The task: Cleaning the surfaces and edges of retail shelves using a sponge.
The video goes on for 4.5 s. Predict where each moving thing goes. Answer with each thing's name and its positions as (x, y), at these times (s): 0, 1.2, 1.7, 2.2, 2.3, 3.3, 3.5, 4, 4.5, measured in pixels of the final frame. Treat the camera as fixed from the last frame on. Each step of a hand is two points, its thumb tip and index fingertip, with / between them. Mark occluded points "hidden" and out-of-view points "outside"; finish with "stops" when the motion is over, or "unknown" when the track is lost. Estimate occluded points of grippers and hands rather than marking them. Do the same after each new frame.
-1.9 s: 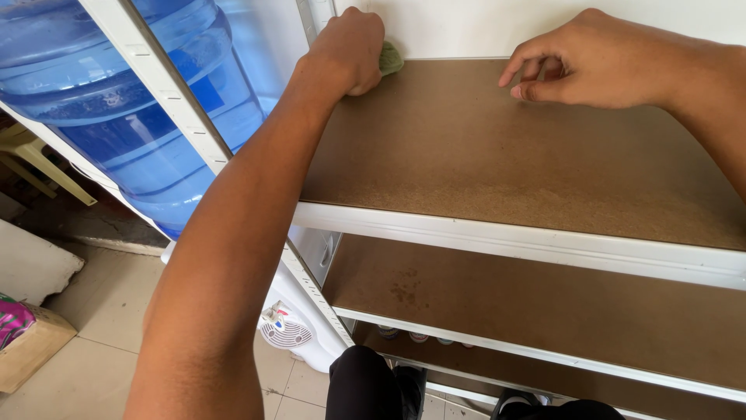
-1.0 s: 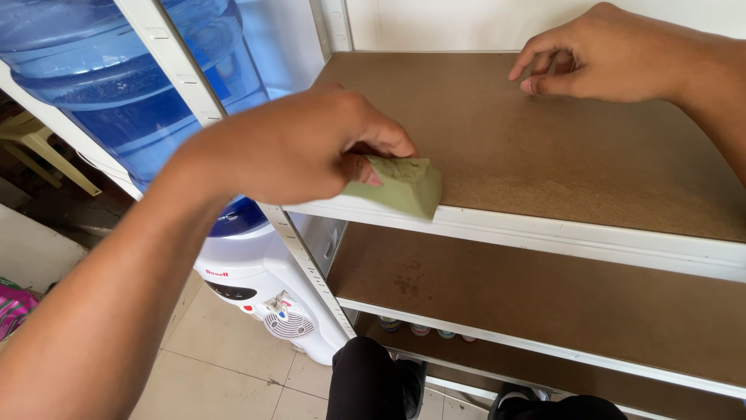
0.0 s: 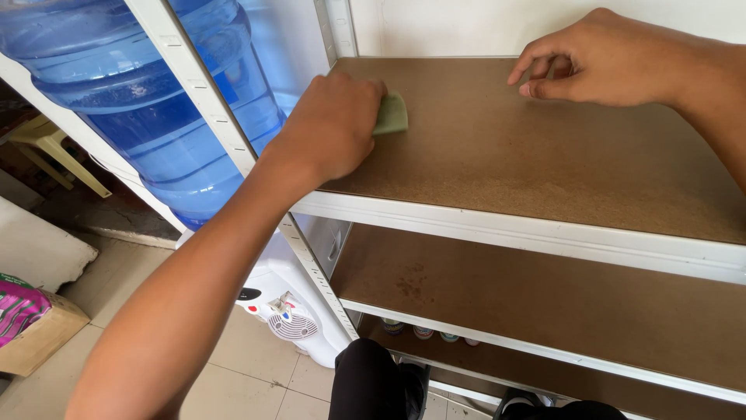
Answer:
green sponge: (389, 114) (349, 121) (437, 169) hidden hidden (463, 128) (466, 175) (436, 132) (440, 50)
left hand: (355, 123)/(367, 111) (317, 130)/(320, 119) (408, 162)/(426, 140) (353, 58)/(352, 53) (363, 57)/(362, 52) (432, 134)/(459, 114) (424, 180)/(466, 151) (418, 138)/(421, 113) (424, 65)/(411, 37)
right hand: (527, 93)/(517, 83) (527, 96)/(517, 86) (536, 99)/(520, 90) (533, 97)/(523, 90) (532, 96)/(522, 89) (541, 95)/(522, 81) stops

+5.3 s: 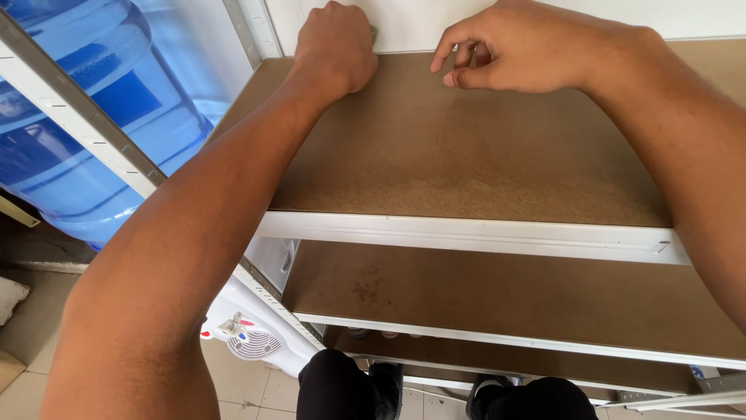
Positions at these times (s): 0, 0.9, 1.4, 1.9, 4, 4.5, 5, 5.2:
green sponge: (373, 35) (409, 190) (384, 147) (400, 119) (413, 171) (367, 54) (354, 132) (348, 185)
left hand: (356, 54)/(347, 58) (397, 186)/(419, 152) (355, 152)/(379, 118) (395, 160)/(384, 83) unknown
right hand: (457, 80)/(438, 73) (469, 75)/(451, 65) (461, 77)/(447, 67) (391, 160)/(352, 60) (400, 159)/(428, 166) (361, 55)/(360, 27) (348, 137)/(356, 122) (354, 200)/(352, 163)

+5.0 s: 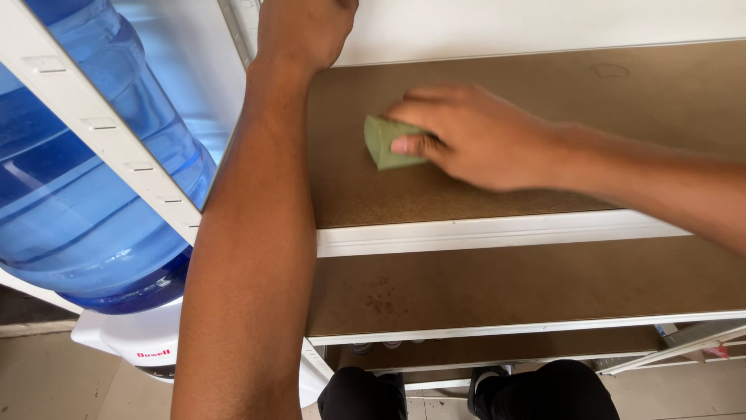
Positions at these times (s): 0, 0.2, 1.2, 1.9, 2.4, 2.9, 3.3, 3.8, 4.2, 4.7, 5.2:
green sponge: (394, 142) (408, 191) (422, 43) (429, 88) (411, 74) (430, 147) (449, 92) (423, 96) (438, 174) (510, 88) (459, 21)
left hand: outside outside/(334, 0) (346, 21)/(346, 23) (348, 28)/(344, 30) (350, 30)/(346, 34) (347, 27)/(342, 30) (347, 29)/(343, 31) (350, 28)/(344, 32) (347, 29)/(340, 31) outside/(488, 5) (452, 35)/outside
right hand: (394, 147)/(390, 133) (421, 205)/(406, 171) (421, 48)/(418, 12) (413, 74)/(401, 66) (413, 74)/(400, 56) (436, 148)/(412, 124) (439, 76)/(423, 83) (413, 78)/(424, 86) (429, 157)/(446, 167) (513, 64)/(510, 58) (591, 5)/outside

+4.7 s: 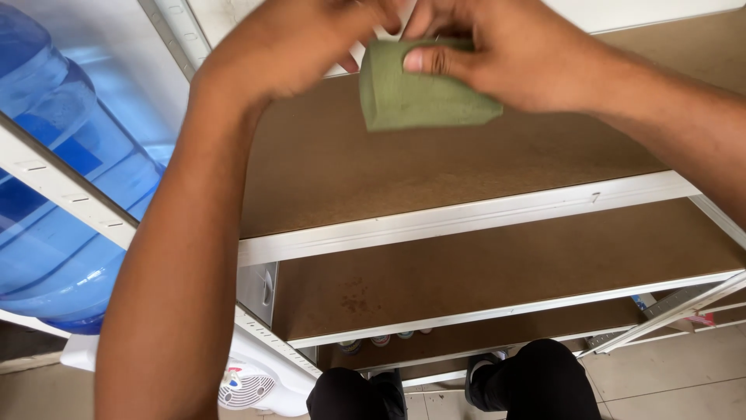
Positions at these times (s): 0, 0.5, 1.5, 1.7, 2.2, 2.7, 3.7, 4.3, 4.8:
green sponge: (422, 87) (391, 28) (401, 108) (388, 61) (382, 72) (405, 108) (432, 161) (378, 62) (423, 94)
left hand: outside/(391, 14) (386, 42)/(364, 5) (407, 89)/(390, 92) (390, 55)/(388, 61) (379, 77)/(372, 58) (402, 118)/(394, 109) (420, 177)/(420, 144) (377, 62)/(359, 53) (420, 92)/(411, 76)
right hand: (418, 65)/(419, 60) (503, 2)/outside (516, 39)/(516, 19) (512, 42)/(512, 22) (502, 46)/(503, 29) (493, 46)/(497, 40) (495, 50)/(498, 49) (495, 54)/(496, 41) (495, 52)/(497, 40)

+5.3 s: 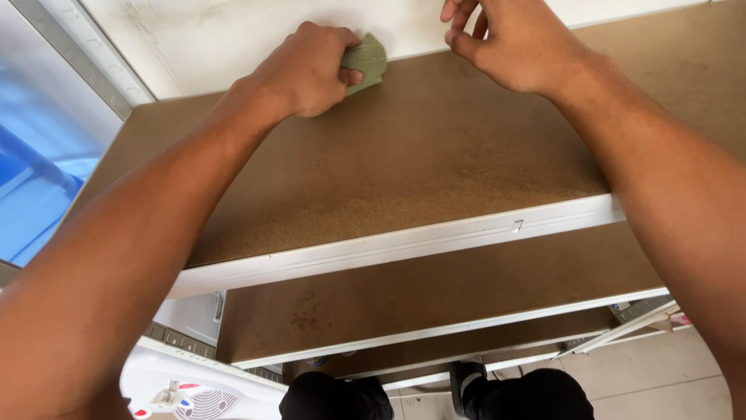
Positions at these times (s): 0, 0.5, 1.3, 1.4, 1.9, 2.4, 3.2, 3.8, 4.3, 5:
green sponge: (365, 64) (429, 168) (432, 194) (382, 116) (347, 48) (435, 74) (431, 37) (404, 52) (475, 62) (448, 77)
left hand: (355, 76)/(355, 52) (404, 186)/(421, 141) (414, 208)/(428, 157) (365, 132)/(364, 83) (344, 61)/(319, 67) (418, 85)/(419, 71) (410, 58)/(401, 53) (393, 63)/(377, 66) (458, 70)/(463, 58) (437, 93)/(441, 67)
right hand: (453, 35)/(453, 20) (448, 32)/(451, 23) (452, 30)/(452, 14) (451, 28)/(451, 14) (450, 25)/(449, 11) (456, 24)/(456, 8) (463, 6)/(469, 2) outside/(496, 8) outside/(497, 10) outside/(501, 2)

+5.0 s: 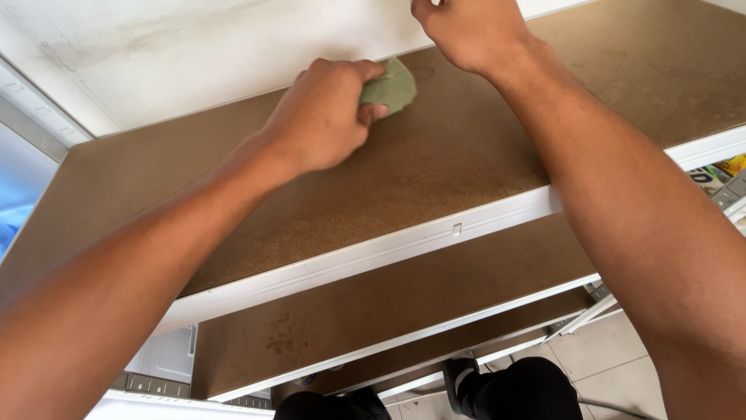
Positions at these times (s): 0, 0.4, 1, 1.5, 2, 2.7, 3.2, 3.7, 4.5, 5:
green sponge: (390, 89) (466, 188) (459, 213) (373, 133) (302, 192) (392, 249) (123, 222) (336, 216) (620, 296) (434, 40)
left hand: (381, 105)/(383, 80) (433, 189)/(475, 154) (432, 211)/(477, 168) (363, 153)/(370, 113) (283, 215)/(293, 146) (353, 260)/(372, 199) (95, 255)/(90, 196) (307, 253)/(308, 194) (630, 312)/(623, 306) unknown
right hand: (420, 3)/(435, 13) (420, 1)/(432, 2) outside (419, 9)/(423, 3) (426, 4)/(433, 4) (437, 16)/(441, 7) (458, 10)/(471, 28) (415, 23)/(427, 26) (642, 329)/(580, 220) (457, 51)/(425, 6)

